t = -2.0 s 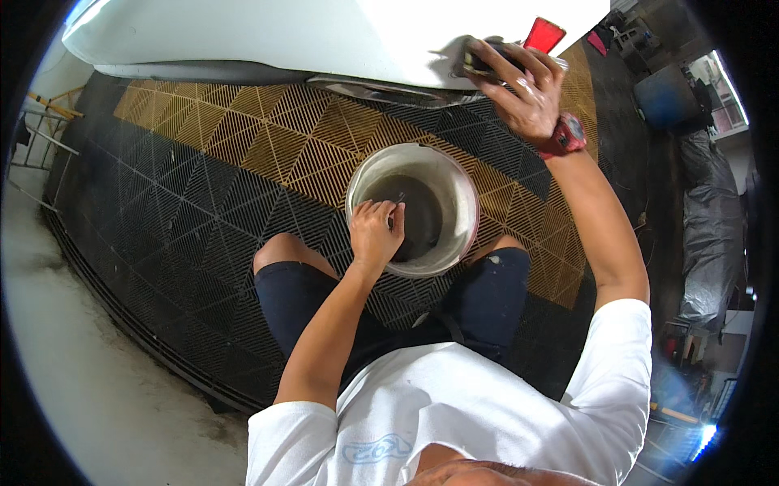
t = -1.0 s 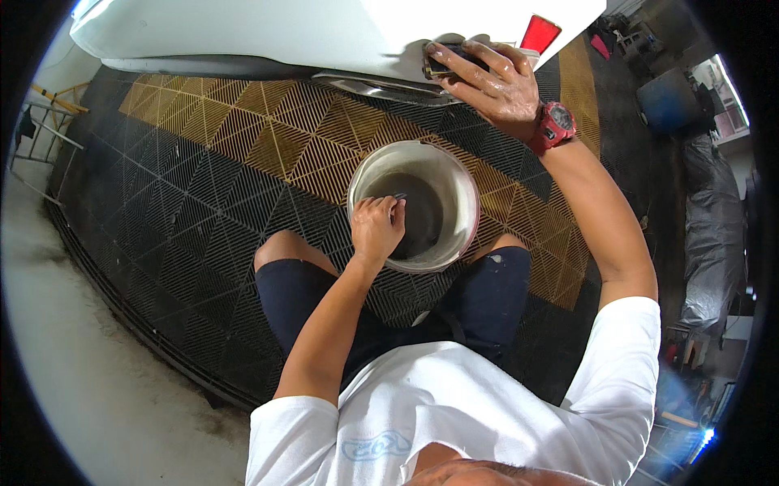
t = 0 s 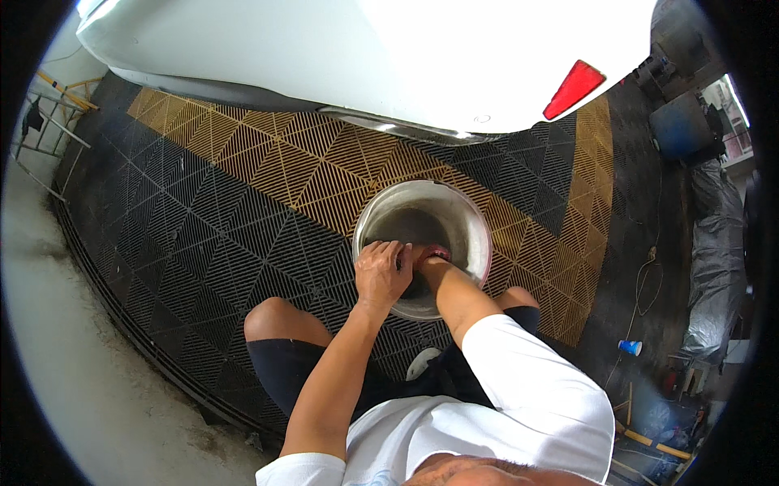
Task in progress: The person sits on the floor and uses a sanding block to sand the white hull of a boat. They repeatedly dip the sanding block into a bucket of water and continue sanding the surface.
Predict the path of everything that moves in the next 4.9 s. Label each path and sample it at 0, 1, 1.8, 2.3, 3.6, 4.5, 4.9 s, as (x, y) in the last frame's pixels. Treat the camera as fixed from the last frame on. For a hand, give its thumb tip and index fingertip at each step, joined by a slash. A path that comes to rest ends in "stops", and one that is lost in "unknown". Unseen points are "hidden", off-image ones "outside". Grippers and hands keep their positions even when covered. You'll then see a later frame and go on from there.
grey and yellow sanding block: (429, 203) (456, 66) (454, 75) (519, 105) (470, 124) (522, 100) (502, 97)
left hand: (408, 247)/(401, 249) (407, 252)/(407, 231) (408, 255)/(408, 242) stops
right hand: (409, 260)/(413, 252) (484, 106)/(452, 95) (479, 113)/(457, 108) (516, 129)/(496, 123) (465, 137)/(439, 126) (515, 123)/(495, 112) (501, 124)/(479, 116)

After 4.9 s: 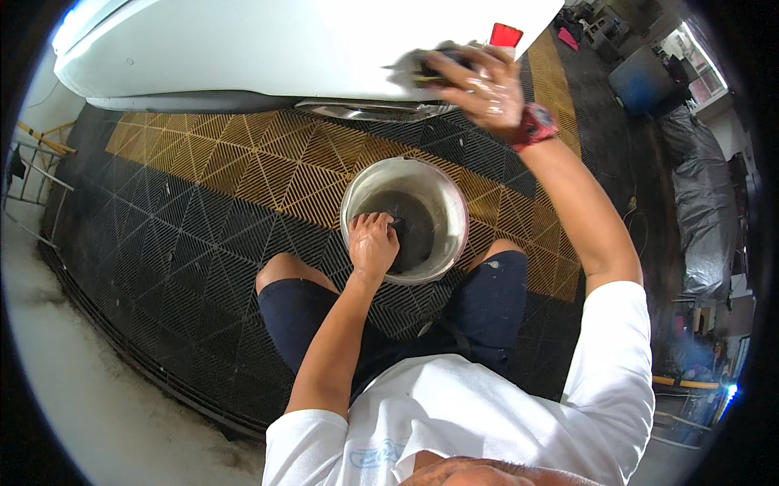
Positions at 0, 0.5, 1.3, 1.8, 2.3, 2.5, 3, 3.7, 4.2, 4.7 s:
grey and yellow sanding block: (439, 68) (353, 77) (434, 216) (439, 213) (433, 213) (433, 214) (433, 213) stops
left hand: (386, 227)/(387, 220) (383, 226)/(385, 221) (395, 262)/(389, 270) (404, 226)/(394, 230) (357, 61)/(411, 24) (369, 107)/(405, 71) (341, 104)/(371, 60) (425, 105)/(450, 63) (429, 106)/(448, 65) (430, 220)/(414, 216)
right hand: (444, 91)/(423, 86) (383, 104)/(359, 101) (422, 229)/(439, 205) (427, 224)/(442, 203) (426, 223)/(440, 202) (425, 224)/(439, 203) (424, 223)/(439, 202) (424, 223)/(438, 202) (422, 223)/(439, 202) (436, 220)/(438, 207)

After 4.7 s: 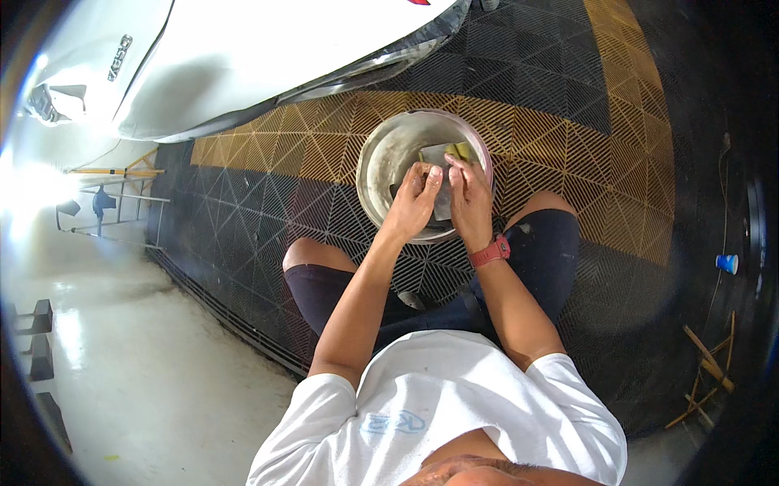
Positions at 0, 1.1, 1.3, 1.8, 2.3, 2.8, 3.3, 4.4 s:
grey and yellow sanding block: (444, 158) (275, 82) (357, 37) (303, 68) (358, 32) (381, 24) (362, 31) (362, 18)
left hand: (441, 172)/(434, 169) (277, 89)/(296, 74) (333, 50)/(367, 29) (307, 78)/(321, 63) (334, 51)/(365, 28) (359, 35)/(400, 20) (352, 46)/(380, 29) (351, 26)/(378, 19)
right hand: (448, 172)/(454, 156) (437, 180)/(447, 169) stops

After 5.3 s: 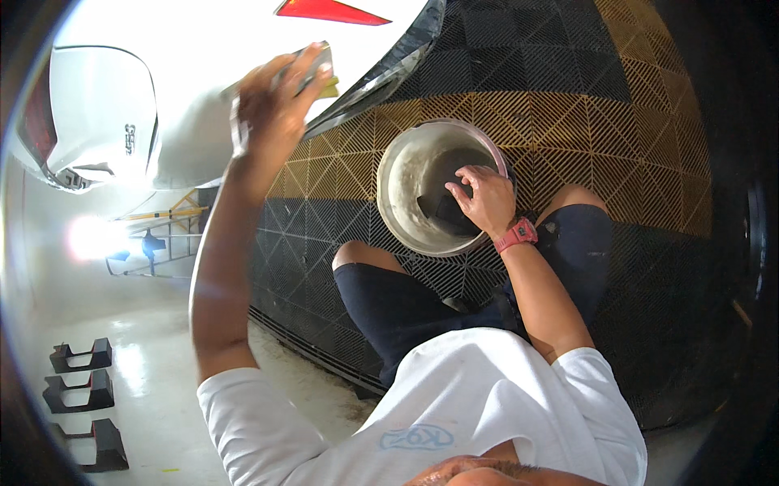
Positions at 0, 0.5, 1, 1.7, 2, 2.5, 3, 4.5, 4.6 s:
grey and yellow sanding block: (307, 73) (347, 49) (421, 79) (438, 197) hidden hidden hidden hidden hidden
bunch of dark sandpaper sheets: hidden hidden hidden hidden hidden hidden (457, 158) (449, 178) (448, 179)
left hand: (299, 89)/(331, 68) (324, 76)/(351, 54) (426, 101)/(425, 73) (436, 207)/(425, 183) (431, 198)/(433, 192) (432, 197)/(433, 193) (413, 188)/(402, 171) (413, 183)/(393, 168) (412, 182)/(393, 170)
right hand: (453, 184)/(464, 178) (456, 183)/(468, 176) (458, 175)/(467, 168) (471, 172)/(477, 169) (475, 158)/(474, 151) (479, 201)/(483, 170) (449, 155)/(466, 126) (466, 167)/(470, 144) (467, 164)/(471, 143)

